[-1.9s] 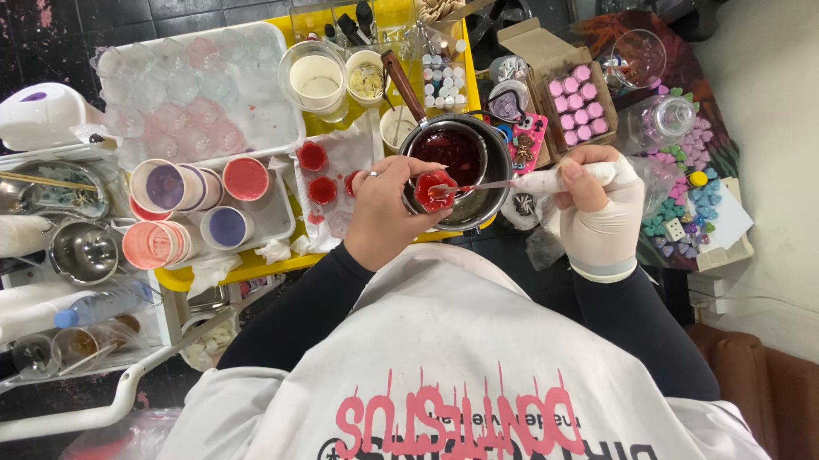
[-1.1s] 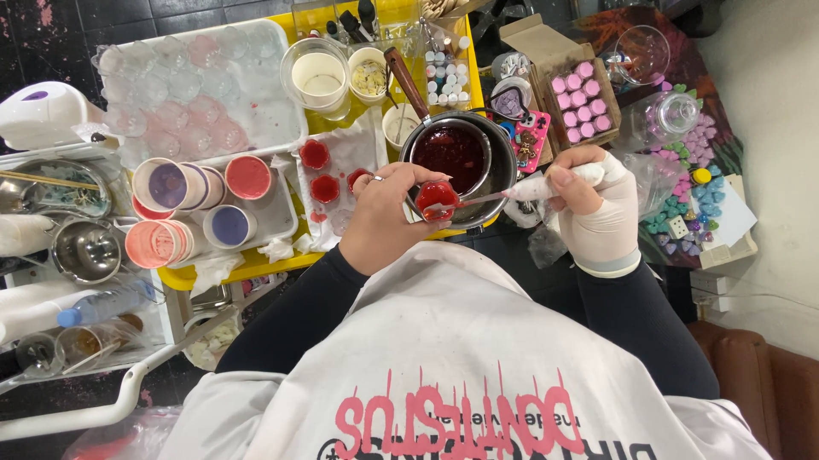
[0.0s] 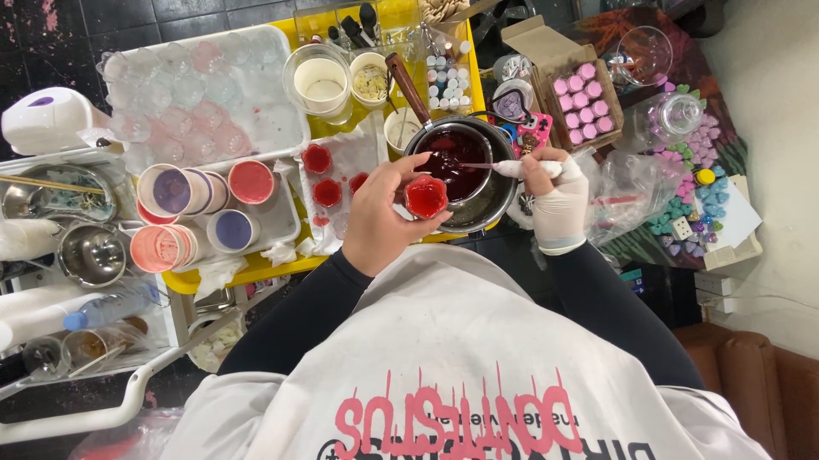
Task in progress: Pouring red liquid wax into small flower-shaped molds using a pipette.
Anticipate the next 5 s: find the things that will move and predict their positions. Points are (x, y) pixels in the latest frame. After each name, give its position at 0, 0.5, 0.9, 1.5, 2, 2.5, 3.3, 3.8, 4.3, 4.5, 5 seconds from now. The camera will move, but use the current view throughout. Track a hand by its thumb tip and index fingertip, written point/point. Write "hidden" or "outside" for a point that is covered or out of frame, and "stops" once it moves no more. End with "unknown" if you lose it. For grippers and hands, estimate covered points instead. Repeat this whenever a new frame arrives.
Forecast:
flower-shaped mold coated with red wax: (425, 197) (422, 188) (421, 180) (449, 185) (448, 188) (446, 188) (441, 195) stops
metal spoon with white wrapped handle: (502, 167) (508, 162) (533, 156) (534, 184) (527, 187) (526, 190) (520, 195) (524, 195) (516, 195) stops
left hand: (446, 215)/(425, 157) (444, 214)/(429, 165) (438, 199)/(420, 156) (464, 207)/(445, 170) (465, 211)/(443, 175) (461, 211)/(439, 175) (454, 216)/(439, 180) stops
right hand: (530, 160)/(530, 159) (551, 154)/(549, 153) (586, 152)/(582, 152) (591, 173)/(591, 172) (575, 178)/(578, 178) (580, 180)/(583, 180) (576, 181)/(574, 182) (584, 182)/(584, 182) (570, 179)/(571, 178) (569, 181)/(570, 176) (568, 184)/(571, 183)

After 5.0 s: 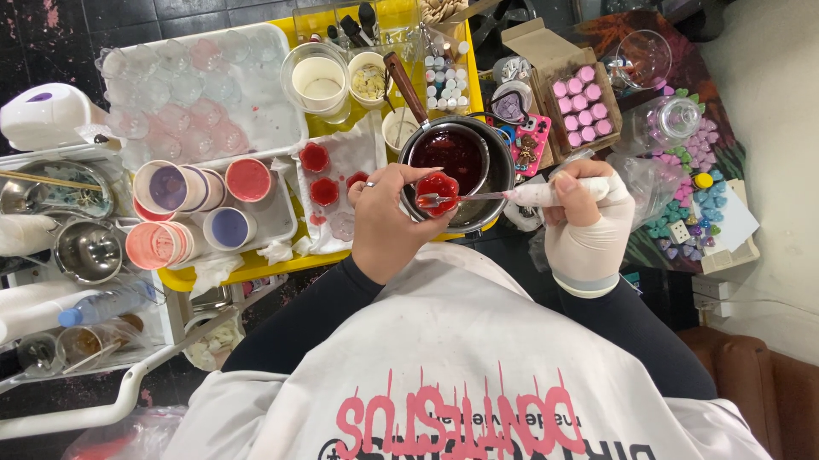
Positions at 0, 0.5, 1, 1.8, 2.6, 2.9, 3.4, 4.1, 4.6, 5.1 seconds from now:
flower-shaped mold coated with red wax: (436, 194) (434, 195) (419, 206) (415, 190) (443, 194) (446, 199) (445, 203) (441, 209) (440, 212) (435, 197)
metal spoon with white wrapped handle: (514, 194) (521, 193) (514, 163) (527, 155) (531, 184) (529, 191) (525, 194) (532, 194) (533, 190) (561, 159)
left hand: (451, 212)/(435, 178) (449, 216)/(434, 180) (432, 226)/(417, 188) (429, 211)/(412, 177) (450, 224)/(448, 182) (449, 227)/(448, 187) (449, 231)/(449, 192) (443, 238)/(445, 200) (443, 241)/(445, 200) (446, 218)/(435, 182)
right hand: (566, 180)/(569, 179) (582, 182)/(580, 179) (551, 159)/(550, 156) (578, 144)/(576, 145) (584, 169)/(584, 167) (578, 173)/(578, 170) (574, 175)/(575, 172) (581, 176)/(584, 173) (587, 174)/(588, 172) (620, 150)/(622, 150)

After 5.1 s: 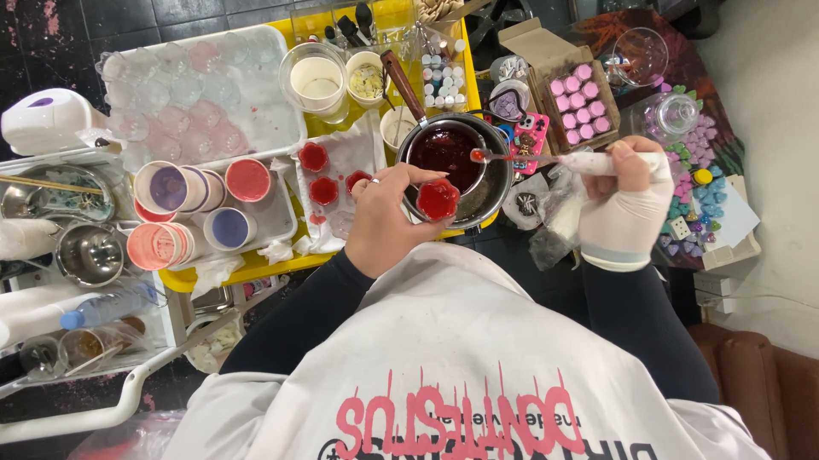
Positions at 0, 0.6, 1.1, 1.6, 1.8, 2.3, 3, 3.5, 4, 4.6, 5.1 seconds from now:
flower-shaped mold coated with red wax: (436, 199) (432, 205) (425, 202) (426, 185) (430, 179) (440, 184) (440, 186) (435, 187) (435, 187) (436, 188) (418, 187)
metal spoon with white wrapped handle: (563, 160) (498, 161) (497, 162) (534, 155) (543, 163) (525, 183) (524, 189) (514, 206) (513, 229) (556, 176) (524, 175)
left hand: (448, 221)/(437, 184) (450, 229)/(433, 184) (449, 236)/(433, 179) (446, 207)/(427, 163) (450, 202)/(428, 163) (462, 205)/(436, 168) (465, 208)/(435, 172) (464, 211)/(429, 172) (461, 213)/(427, 173) (461, 208)/(426, 174) (444, 212)/(414, 173)
right hand: (623, 151)/(625, 150) (526, 155)/(526, 154) (536, 153)/(536, 150) (591, 146)/(590, 145) (605, 153)/(602, 152) (572, 173)/(577, 172) (571, 186)/(576, 185) (550, 216)/(564, 217) (533, 247)/(545, 250) (621, 180)/(623, 179) (570, 171)/(568, 171)

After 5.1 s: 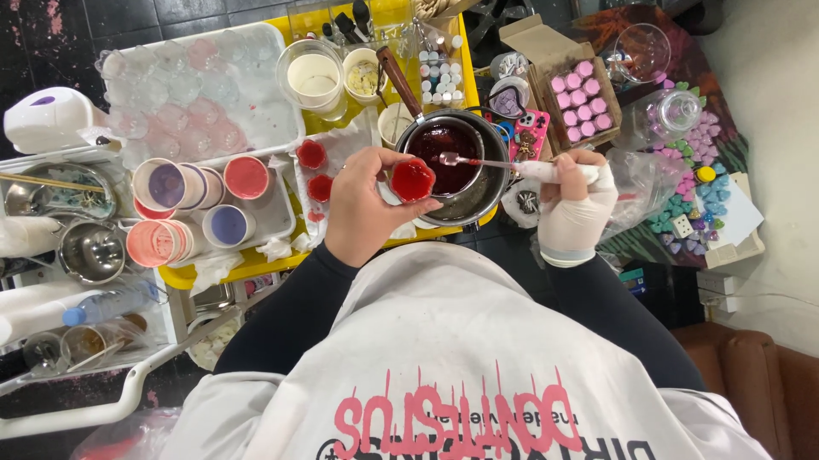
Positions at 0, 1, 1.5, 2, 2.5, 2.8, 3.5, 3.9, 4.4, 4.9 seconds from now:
flower-shaped mold coated with red wax: (411, 180) (416, 166) (413, 171) (407, 176) (405, 185) (401, 186) (398, 186) (395, 186) stops
metal spoon with white wrapped handle: (520, 167) (532, 175) (523, 174) (542, 169) (512, 155) (487, 162) (525, 161) (478, 197) (506, 212) (497, 173)
left hand: (438, 206)/(407, 166) (440, 190)/(410, 152) (439, 195)/(408, 157) (432, 194)/(398, 161) (436, 199)/(398, 164) (431, 204)/(393, 168) (428, 202)/(392, 167) (425, 203)/(389, 168) stops
right hand: (566, 162)/(564, 163) (597, 169)/(592, 169) (582, 169)/(579, 168) (613, 162)/(609, 164) (550, 154)/(551, 152) (510, 162)/(509, 161) (566, 161)/(569, 160) (500, 221)/(481, 214) (526, 240)/(516, 230) (534, 169)/(525, 171)

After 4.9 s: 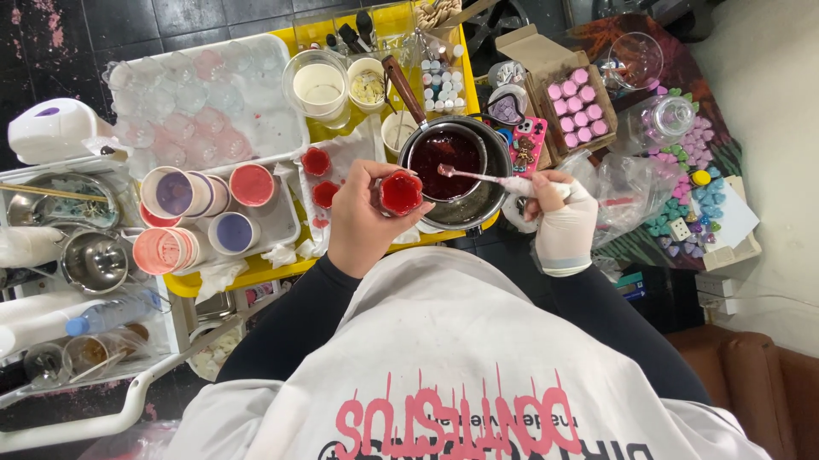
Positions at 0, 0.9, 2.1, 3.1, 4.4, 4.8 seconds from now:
flower-shaped mold coated with red wax: (399, 193) (413, 180) (429, 173) (448, 181) stops
metal spoon with white wrapped handle: (504, 181) (513, 164) (546, 164) (526, 184) (531, 183) (528, 189)
left hand: (430, 208)/(394, 174) (432, 207)/(415, 151) (451, 195)/(420, 157) (469, 204)/(438, 169) (471, 191)/(433, 163) (467, 192)/(432, 165)
right hand: (540, 178)/(532, 179) (540, 169)/(538, 167) (604, 161)/(599, 161) (574, 176)/(570, 177) (583, 178)/(579, 180) (584, 185)/(579, 184)

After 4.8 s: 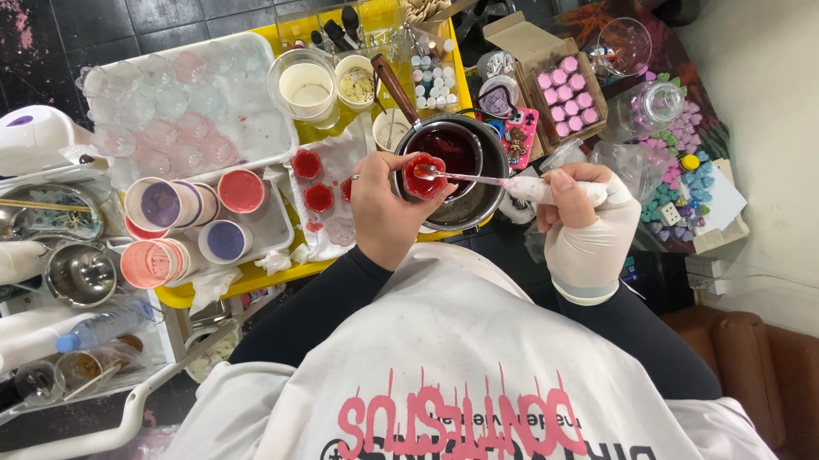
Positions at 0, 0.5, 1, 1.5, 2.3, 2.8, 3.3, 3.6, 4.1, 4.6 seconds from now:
flower-shaped mold coated with red wax: (425, 176) (420, 183) (416, 187) (402, 192) (297, 198) (302, 141) (327, 141) (332, 141) (300, 151) (300, 151)
metal spoon with white wrapped handle: (509, 184) (499, 202) (492, 224) (498, 206) (508, 162) (510, 178) (514, 187) (512, 190) (495, 174) (459, 165)
left hand: (449, 188)/(411, 163) (444, 199)/(410, 169) (439, 203)/(405, 170) (430, 207)/(396, 173) (328, 208)/(300, 181) (317, 164)/(309, 126) (329, 160)/(335, 132) (331, 160)/(342, 131) (295, 174)/(286, 147) (324, 244)/(289, 220)
right hand: (564, 178)/(560, 178) (546, 204)/(545, 205) (526, 239)/(535, 242) (546, 218)/(546, 228) (560, 158)/(552, 159) (561, 180)/(554, 181) (564, 192)/(558, 192) (560, 193)/(552, 193) (540, 175)/(538, 173) (474, 166)/(479, 168)

